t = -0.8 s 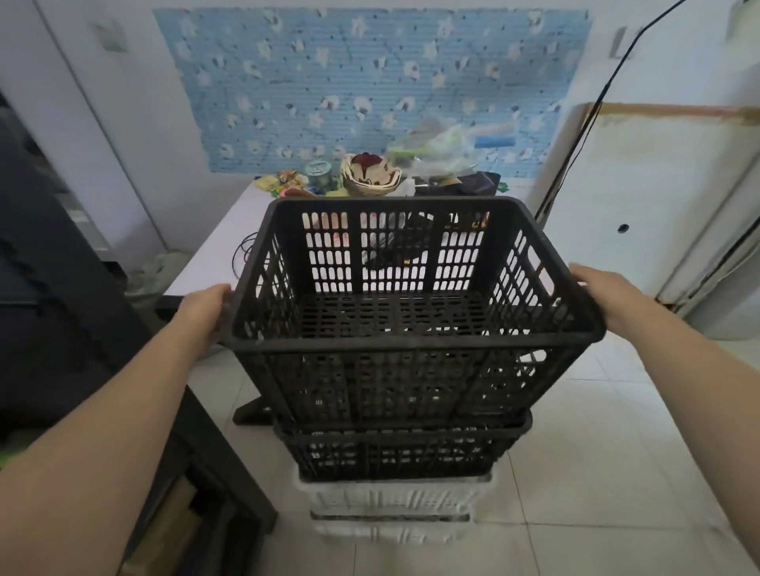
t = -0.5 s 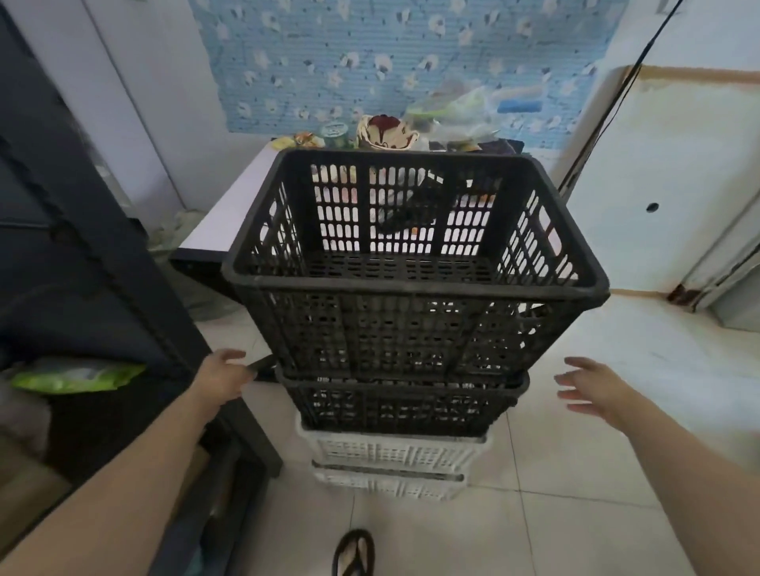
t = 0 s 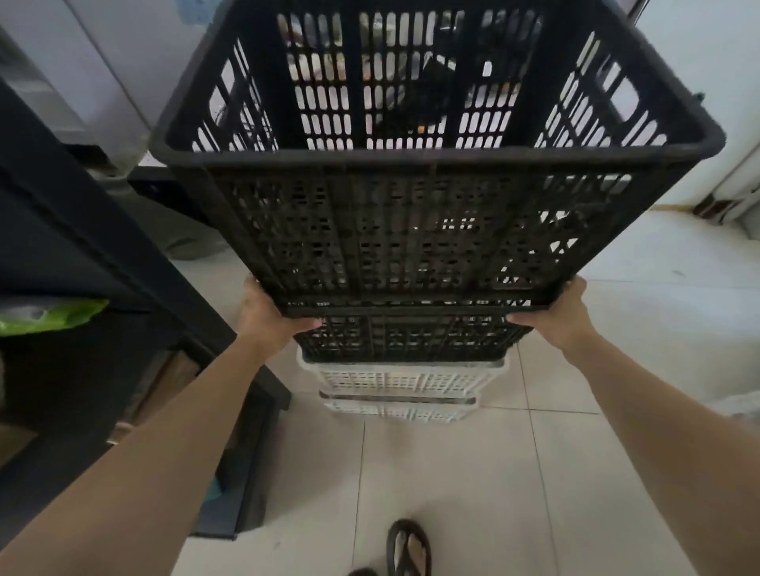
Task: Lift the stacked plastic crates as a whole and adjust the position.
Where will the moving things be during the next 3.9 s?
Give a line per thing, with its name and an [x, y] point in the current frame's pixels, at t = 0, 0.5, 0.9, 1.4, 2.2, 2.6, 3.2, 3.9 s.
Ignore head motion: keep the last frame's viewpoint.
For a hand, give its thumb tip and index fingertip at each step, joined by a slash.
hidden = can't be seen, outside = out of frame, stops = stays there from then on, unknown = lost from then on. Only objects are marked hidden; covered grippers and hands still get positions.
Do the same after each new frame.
black plastic crate: [422, 166] [413, 192] [412, 199] [413, 216] hidden hidden hidden hidden
black plastic crate: [406, 335] [400, 343] [402, 345] [403, 339] [410, 258] [414, 240] stops
white plastic crate: [401, 379] [401, 379] [401, 379] [401, 379] [400, 390] [401, 395] [403, 356] [400, 351]
left hand: [317, 322]/[265, 275] [309, 315]/[266, 288] [309, 316]/[267, 298] [306, 349]/[263, 325] [337, 366]/[307, 329] [337, 370]/[302, 339] [351, 405]/[322, 373] [357, 405]/[325, 388]
right hand: [509, 317]/[559, 282] [513, 315]/[569, 299] [516, 315]/[569, 297] [497, 356]/[559, 327] [458, 381]/[504, 335] [459, 376]/[503, 342] [449, 399]/[480, 374] [445, 407]/[475, 394]

